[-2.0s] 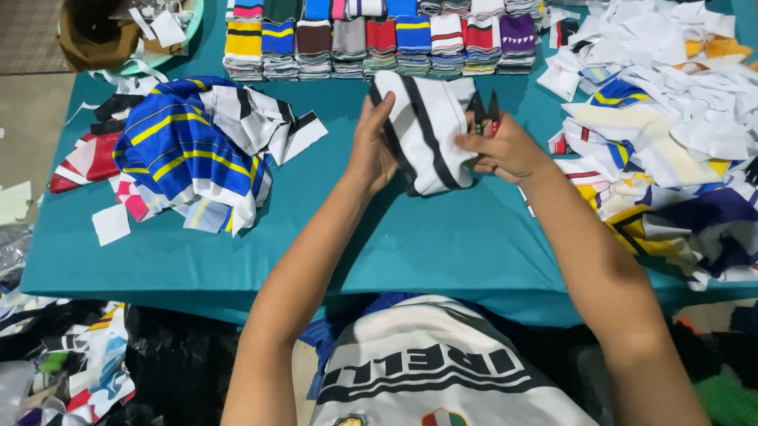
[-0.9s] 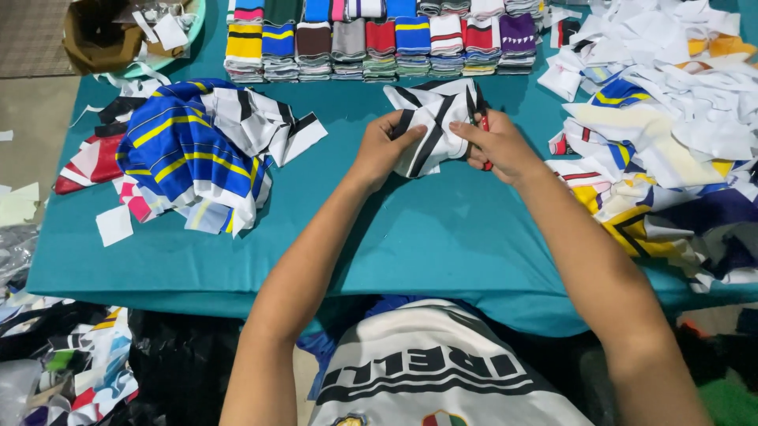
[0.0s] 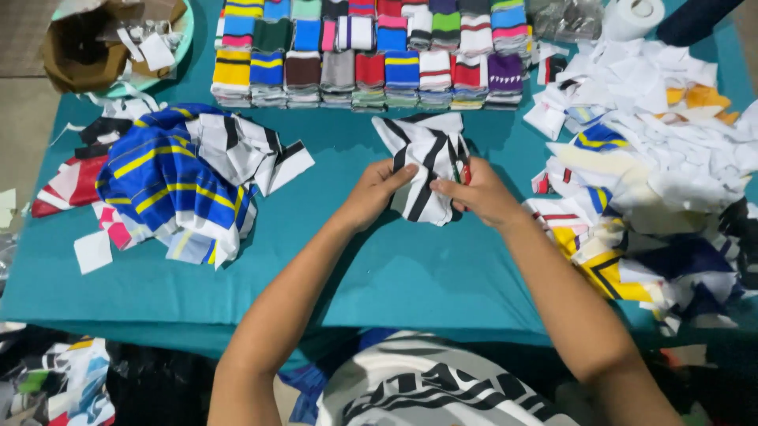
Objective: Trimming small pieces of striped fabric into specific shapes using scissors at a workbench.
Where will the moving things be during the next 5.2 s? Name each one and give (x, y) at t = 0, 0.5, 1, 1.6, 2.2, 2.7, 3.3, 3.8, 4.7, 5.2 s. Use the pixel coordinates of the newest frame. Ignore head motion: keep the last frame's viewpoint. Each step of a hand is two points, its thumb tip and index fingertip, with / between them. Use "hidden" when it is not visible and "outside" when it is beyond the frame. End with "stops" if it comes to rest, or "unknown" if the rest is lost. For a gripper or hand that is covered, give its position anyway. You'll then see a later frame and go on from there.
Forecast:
white fabric piece with black stripes: (424, 166) (431, 160) (430, 160) (418, 152) (419, 151) (397, 137) (396, 139) (402, 139) (367, 115) (380, 105)
red-handled scissors: (463, 163) (473, 154) (477, 140) (460, 149) (473, 136) (450, 137) (414, 168) (425, 165) (461, 118) (481, 91)
left hand: (416, 166)/(405, 187) (435, 169)/(431, 170) (411, 156)/(426, 136) (407, 158)/(418, 143) (420, 164)/(423, 145) (383, 138)/(378, 117) (396, 149)/(388, 120) (409, 157)/(399, 122) (347, 37)/(329, 14) unknown
right hand: (425, 181)/(454, 187) (433, 169)/(471, 178) (447, 143)/(460, 155) (424, 160)/(450, 164) (436, 144)/(442, 123) (437, 138)/(429, 147) (419, 156)/(406, 183) (430, 139)/(419, 187) (375, 177)/(361, 148) (462, 125)/(450, 114)

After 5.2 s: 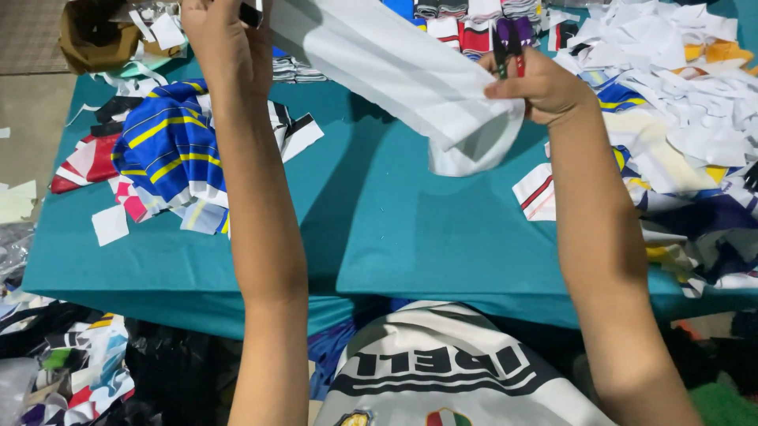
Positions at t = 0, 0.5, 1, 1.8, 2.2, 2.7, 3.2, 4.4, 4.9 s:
white fabric piece with black stripes: (397, 71) (369, 61) (418, 115) (425, 116) (417, 114) (430, 117) (441, 106) (435, 123) (433, 124)
red-handled scissors: (508, 57) (482, 35) (471, 100) (488, 102) (483, 108) (492, 103) (503, 105) (489, 107) (485, 108)
right hand: (484, 95)/(472, 83) (464, 46)/(446, 35) (439, 100)/(444, 113) (451, 105)/(457, 106) (448, 115)/(452, 110) (455, 112)/(462, 101) (489, 107)/(485, 100) (449, 111)/(451, 108) (449, 114)/(454, 110)

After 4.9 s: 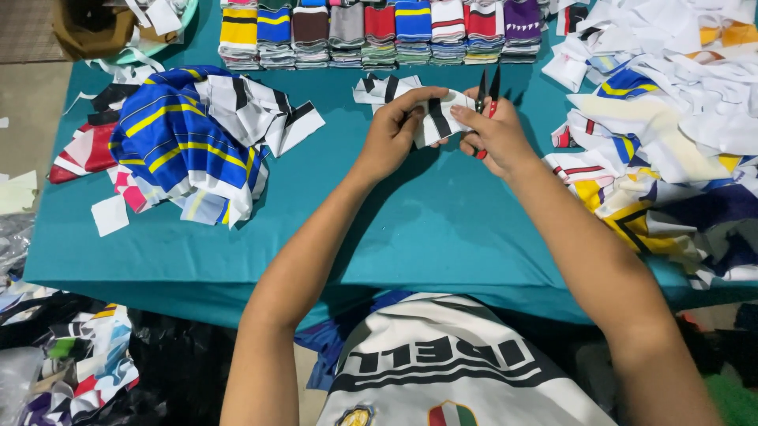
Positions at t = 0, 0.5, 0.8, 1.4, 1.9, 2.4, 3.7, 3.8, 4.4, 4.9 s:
white fabric piece with black stripes: (434, 116) (434, 109) (434, 114) (427, 107) (408, 89) stops
red-handled scissors: (487, 99) (489, 100) (492, 96) (493, 89) (433, 124) stops
left hand: (420, 110)/(445, 90) (419, 105)/(437, 81) (433, 115)/(437, 86) (430, 111)/(433, 88) (415, 103)/(406, 64) (426, 111)/(418, 69) (424, 108)/(414, 66) stops
right hand: (449, 105)/(455, 101) (446, 94)/(454, 99) (457, 102)/(461, 61) (471, 84)/(454, 85) (439, 113)/(421, 139) (443, 112)/(433, 140) stops

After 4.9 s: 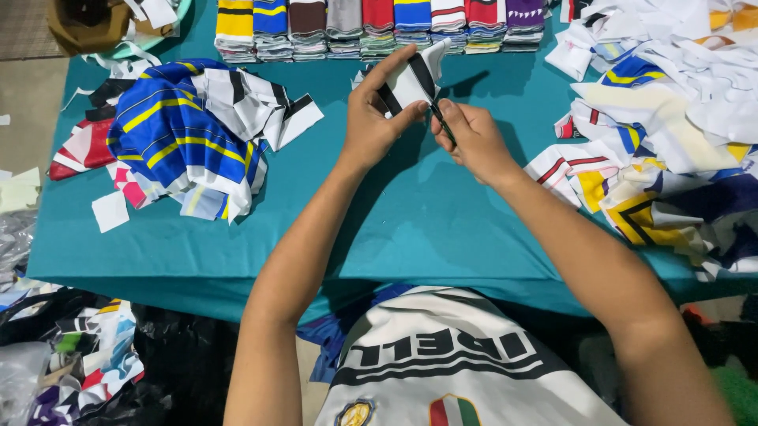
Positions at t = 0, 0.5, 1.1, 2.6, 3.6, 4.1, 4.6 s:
white fabric piece with black stripes: (413, 80) (417, 84) (421, 86) (421, 86) (425, 91) (428, 93) (428, 96)
left hand: (426, 102)/(412, 51) (430, 107)/(417, 52) (432, 111)/(420, 53) (433, 112)/(419, 52) (442, 118)/(429, 55) (445, 124)/(437, 57) (446, 125)/(438, 56)

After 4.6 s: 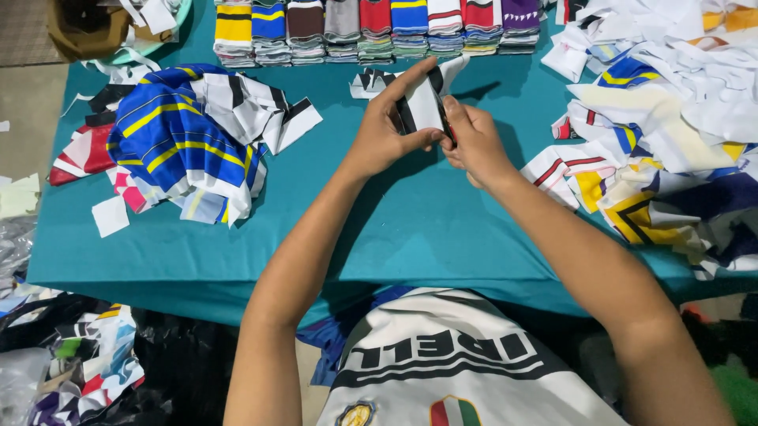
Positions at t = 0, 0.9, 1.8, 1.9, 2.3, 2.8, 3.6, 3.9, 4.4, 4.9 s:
white fabric piece with black stripes: (424, 101) (426, 103) (427, 103) (427, 103) (409, 83) (436, 96) (432, 114) (434, 116) (434, 111) (440, 115)
red-handled scissors: (445, 117) (448, 119) (450, 118) (450, 118) (465, 101) (496, 88) (483, 91) (489, 91) stops
left hand: (442, 129)/(433, 62) (447, 137)/(435, 59) (448, 139)/(436, 58) (449, 140)/(437, 58) (417, 93)/(410, 58) (427, 106)/(427, 75) (437, 96)/(421, 91) (443, 106)/(431, 107) (434, 109)/(394, 45) (435, 111)/(439, 87)
right hand: (446, 99)/(443, 130) (450, 97)/(448, 131) (451, 97)/(449, 130) (452, 95)/(450, 128) (464, 85)/(444, 104) (467, 82)/(469, 88) (455, 95)/(458, 99) (456, 88)/(457, 93) (458, 89)/(463, 101) (457, 84)/(457, 88)

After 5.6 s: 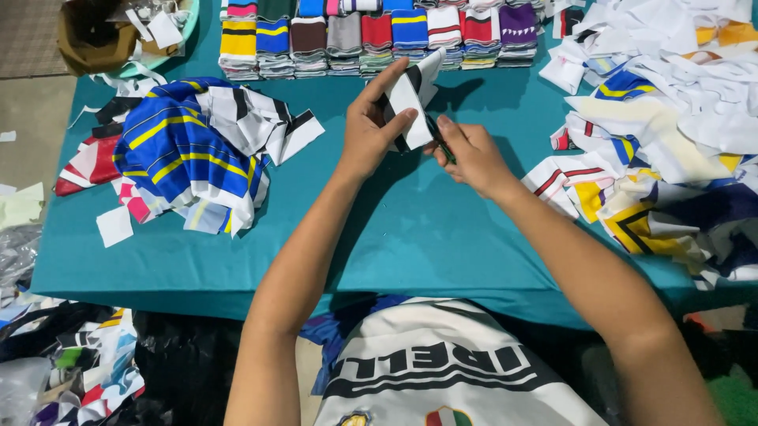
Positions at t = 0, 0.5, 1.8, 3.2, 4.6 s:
white fabric piece with black stripes: (411, 103) (425, 110) (431, 117) (436, 123) (440, 127)
red-handled scissors: (439, 138) (445, 126) (451, 131) (458, 130) (461, 127)
left hand: (413, 109)/(405, 64) (435, 129)/(422, 70) (446, 138)/(433, 71) (451, 147)/(441, 75) (454, 154)/(449, 79)
right hand: (440, 119)/(426, 153) (446, 112)/(438, 131) (451, 107)/(451, 133) (457, 104)/(451, 129) (461, 103)/(451, 124)

